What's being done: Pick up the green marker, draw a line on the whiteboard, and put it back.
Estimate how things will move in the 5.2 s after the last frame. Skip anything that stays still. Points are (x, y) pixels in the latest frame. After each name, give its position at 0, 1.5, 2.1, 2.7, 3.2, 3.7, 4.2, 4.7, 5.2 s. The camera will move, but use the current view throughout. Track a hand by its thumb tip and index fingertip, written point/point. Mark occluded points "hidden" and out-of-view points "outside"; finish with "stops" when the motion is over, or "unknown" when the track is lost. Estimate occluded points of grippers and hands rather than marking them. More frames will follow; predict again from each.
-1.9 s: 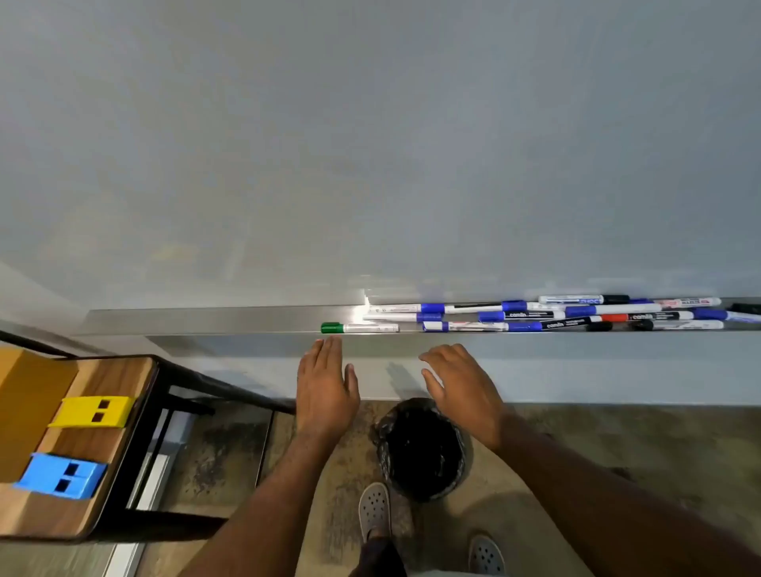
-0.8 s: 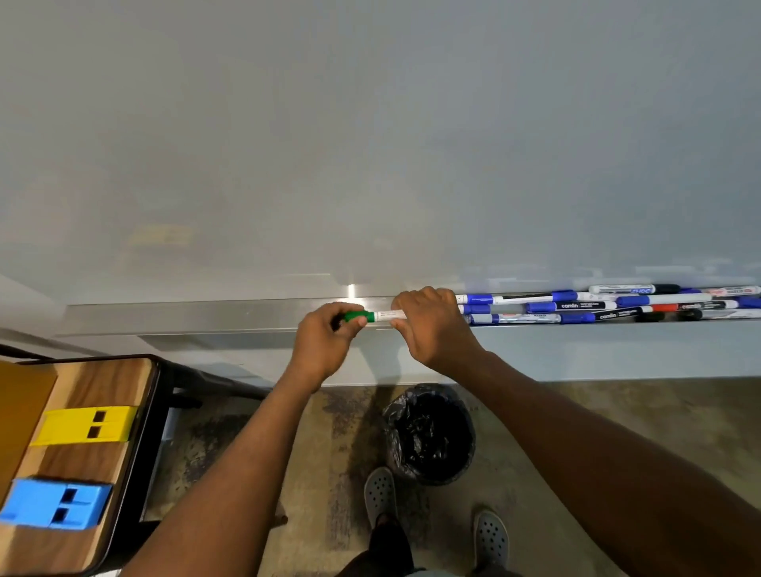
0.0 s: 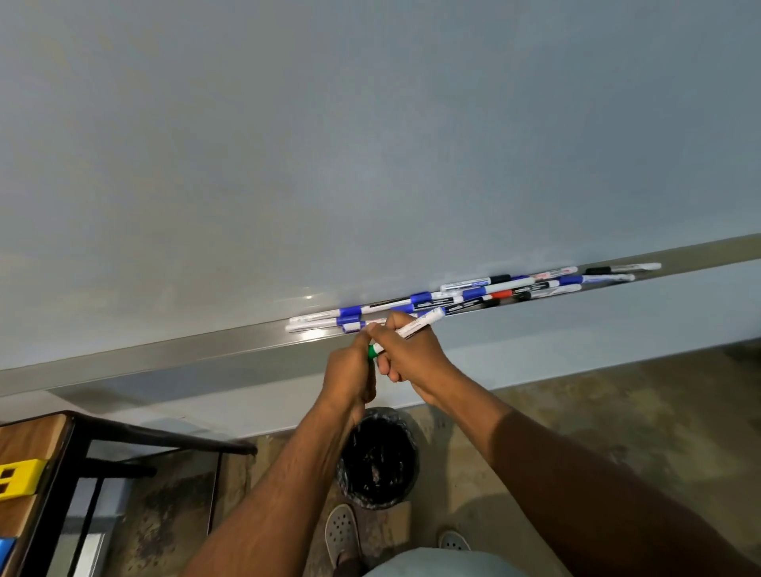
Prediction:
green-capped white marker: (404, 332) hidden hidden hidden outside (164, 48) (309, 219) (351, 324) (354, 358)

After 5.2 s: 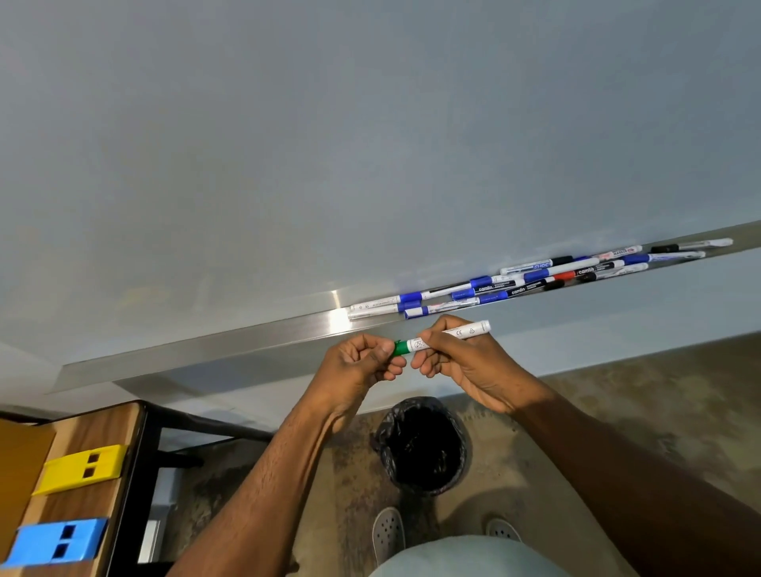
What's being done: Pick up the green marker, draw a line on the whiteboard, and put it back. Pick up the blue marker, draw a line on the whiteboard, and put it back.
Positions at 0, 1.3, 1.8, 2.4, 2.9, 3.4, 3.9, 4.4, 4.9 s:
blue-capped white marker: (385, 302) (385, 302) (381, 300) (352, 303) (373, 251) (416, 270) (464, 199) outside hidden
left hand: (394, 348)/(399, 349) (336, 374)/(319, 332) (327, 376)/(317, 329) (323, 382)/(315, 330) (328, 326)/(325, 327) (367, 264)/(377, 291) (312, 212)/(319, 258) unknown
right hand: (425, 339)/(423, 347) (439, 360)/(435, 371) (386, 309)/(377, 302) (336, 313)/(334, 300) (379, 241)/(377, 245) (381, 265)/(389, 282) (437, 186)/(445, 199) unknown

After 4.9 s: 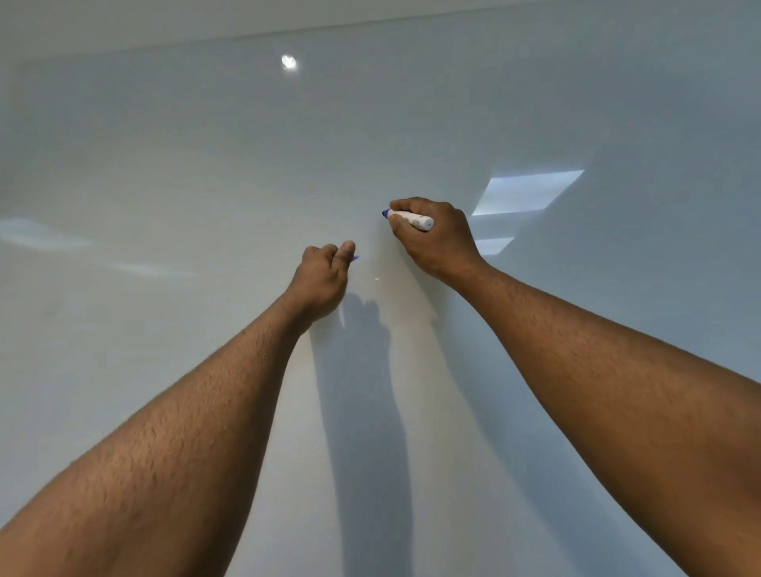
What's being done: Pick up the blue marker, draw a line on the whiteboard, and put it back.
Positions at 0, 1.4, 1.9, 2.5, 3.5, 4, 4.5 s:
blue-capped white marker: (409, 219) (457, 561) outside outside outside outside outside
left hand: (350, 240)/(347, 270) (368, 486)/(355, 525) outside outside outside outside outside
right hand: (392, 212)/(391, 203) (447, 571)/(437, 554) outside outside outside outside outside

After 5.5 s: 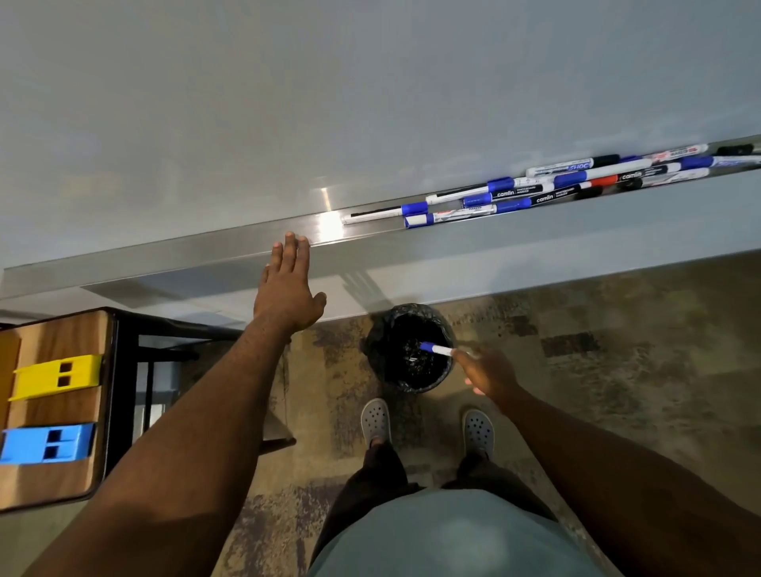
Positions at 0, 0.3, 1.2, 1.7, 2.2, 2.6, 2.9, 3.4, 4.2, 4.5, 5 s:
blue-capped white marker: (444, 351) (414, 359) stops
blue-capped white marker: (385, 213) (385, 213) (351, 207) (410, 208) (425, 222) (513, 165) outside hidden hidden hidden hidden
left hand: (323, 292)/(300, 237) (318, 294)/(298, 236) (305, 297)/(297, 235) (310, 217)/(339, 241) (336, 233)/(344, 242) (299, 190)/(315, 229) outside unknown
right hand: (457, 354)/(466, 356) (454, 340)/(456, 354) (360, 207)/(352, 197) (410, 202)/(412, 205) (442, 190)/(448, 203) (487, 151)/(488, 155) outside unknown

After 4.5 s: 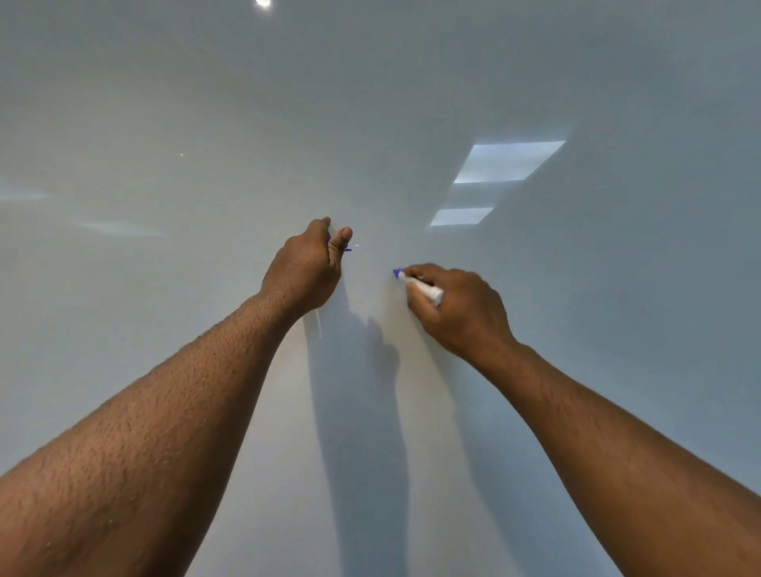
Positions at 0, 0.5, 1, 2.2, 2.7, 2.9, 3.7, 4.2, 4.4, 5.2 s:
blue-capped white marker: (419, 285) (440, 416) outside outside outside outside outside outside outside outside
left hand: (345, 227)/(326, 218) (345, 342)/(330, 321) outside outside outside outside outside outside outside outside
right hand: (410, 285)/(402, 274) (436, 430)/(420, 418) outside outside outside outside outside outside outside outside

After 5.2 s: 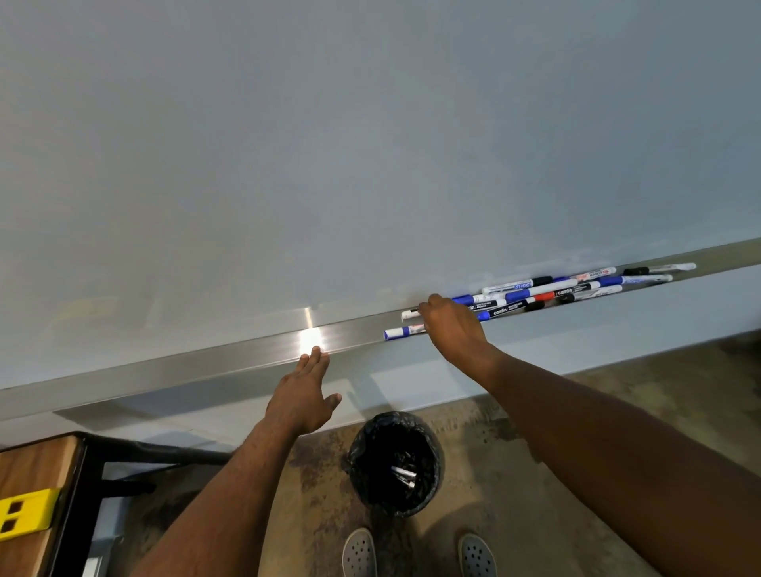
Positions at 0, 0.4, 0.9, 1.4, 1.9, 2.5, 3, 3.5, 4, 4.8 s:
blue-capped white marker: (438, 307) (435, 305) (394, 296) (403, 300) (432, 323) (431, 280) hidden hidden hidden outside
left hand: (338, 390)/(323, 346) (337, 392)/(323, 346) (332, 394)/(318, 345) (340, 317)/(371, 353) (372, 321)/(387, 345) (327, 264)/(345, 301) unknown
right hand: (435, 323)/(428, 311) (422, 326)/(413, 312) (377, 311)/(372, 300) (432, 268)/(430, 264) (402, 301)/(403, 325) (407, 255)/(399, 258) unknown

